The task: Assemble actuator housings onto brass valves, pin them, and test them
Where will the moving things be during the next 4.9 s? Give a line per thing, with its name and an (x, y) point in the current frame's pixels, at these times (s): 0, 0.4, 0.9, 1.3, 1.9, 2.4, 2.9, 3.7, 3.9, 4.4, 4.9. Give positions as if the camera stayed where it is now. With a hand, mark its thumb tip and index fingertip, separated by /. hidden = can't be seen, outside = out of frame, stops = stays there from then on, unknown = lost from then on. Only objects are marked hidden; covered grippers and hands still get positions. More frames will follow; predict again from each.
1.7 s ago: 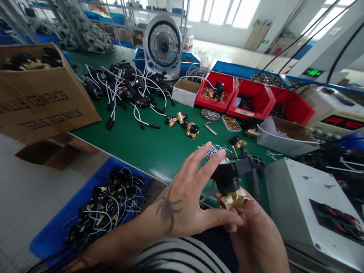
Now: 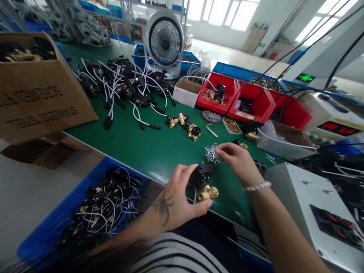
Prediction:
black actuator housing with cable: (201, 174) (209, 173) (206, 171) (197, 173) (202, 172) (198, 171) (193, 169) (195, 170) (195, 170) (197, 171) (199, 171)
brass valve with black collar: (208, 193) (217, 196) (215, 191) (204, 188) (211, 191) (208, 189) (201, 185) (204, 187) (203, 187) (207, 188) (208, 190)
small metal pin: hidden (243, 164) (233, 167) hidden hidden hidden hidden hidden hidden hidden hidden
left hand: (209, 201)/(200, 165) (220, 207)/(209, 161) (217, 199)/(206, 158) (205, 192)/(197, 161) (212, 199)/(203, 160) (210, 196)/(199, 158) (203, 191)/(193, 157) (205, 194)/(195, 158) (205, 194)/(195, 158) (208, 195)/(198, 158) (209, 197)/(199, 159)
right hand: (212, 148)/(214, 150) (244, 161)/(242, 159) (235, 166)/(232, 165) (212, 159)/(214, 159) (231, 160)/(227, 161) (223, 162)/(220, 163) (210, 160)/(213, 160) (219, 155)/(217, 152) (223, 153)/(223, 153) (224, 150)/(223, 151) (219, 157)/(218, 158)

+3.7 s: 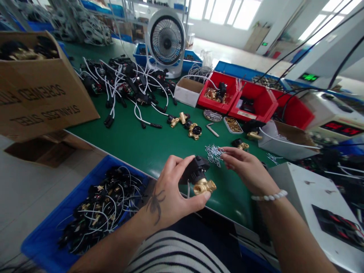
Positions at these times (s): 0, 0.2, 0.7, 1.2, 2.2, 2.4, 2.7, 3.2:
black actuator housing with cable: (195, 168) (195, 169) (198, 169) (200, 169) (212, 173) (212, 175) (214, 176) (218, 180)
brass valve with black collar: (204, 186) (204, 186) (207, 187) (208, 188) (220, 200) (221, 202) (222, 205) (225, 213)
small metal pin: hidden hidden hidden hidden (220, 178) (221, 179) (223, 182) (229, 187)
left hand: (205, 192)/(195, 157) (205, 192)/(196, 157) (208, 194)/(199, 157) (209, 196)/(200, 157) (223, 212)/(209, 158) (225, 214)/(212, 160) (224, 214)/(211, 160) (222, 217)/(218, 162)
right hand: (219, 154)/(218, 151) (224, 152)/(223, 153) (225, 149)/(224, 150) (219, 157)/(218, 157) (228, 175)/(225, 176) (230, 174)/(227, 174) (231, 178)/(229, 177) (236, 188)/(231, 186)

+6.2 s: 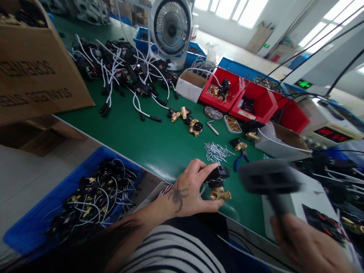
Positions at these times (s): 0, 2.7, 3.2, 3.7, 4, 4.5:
black mallet: (273, 190) hidden (242, 188) (309, 198) (307, 197) (244, 187)
left hand: (221, 202)/(219, 165) (224, 204)/(213, 183) stops

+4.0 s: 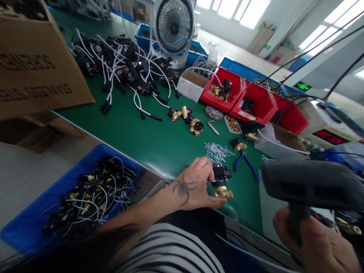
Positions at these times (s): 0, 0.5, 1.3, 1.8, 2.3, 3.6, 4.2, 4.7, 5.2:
black actuator housing with cable: (220, 173) (216, 171) (243, 186) (274, 203) (258, 196) (261, 201) (264, 200) (259, 195) (257, 194)
brass valve with black collar: (223, 193) (220, 193) (243, 213) (271, 237) (258, 232) (264, 238) (267, 239) (263, 235) (261, 233)
black mallet: (306, 197) (244, 187) (269, 175) stops
left hand: (226, 202)/(212, 183) (225, 201)/(211, 182) (244, 222)/(239, 192) (276, 222)/(276, 220) (261, 212)/(246, 178) (265, 196)/(255, 191) (265, 189)/(257, 189) (257, 183)/(255, 189) (254, 180)/(254, 186)
right hand: (274, 210)/(268, 235) (263, 209)/(266, 233) (255, 192)/(258, 178) (278, 216)/(276, 186) (277, 213)/(267, 183) (313, 176)/(301, 182) (310, 175)/(298, 182) stops

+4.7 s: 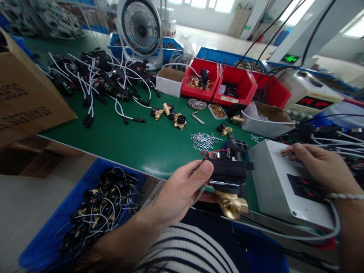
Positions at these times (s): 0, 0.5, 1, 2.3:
brass valve with black collar: (232, 205) (231, 204) (230, 202) (209, 195)
left hand: (217, 158)/(229, 166) (215, 156)/(228, 164) (213, 155)/(227, 164) (198, 156)/(220, 161)

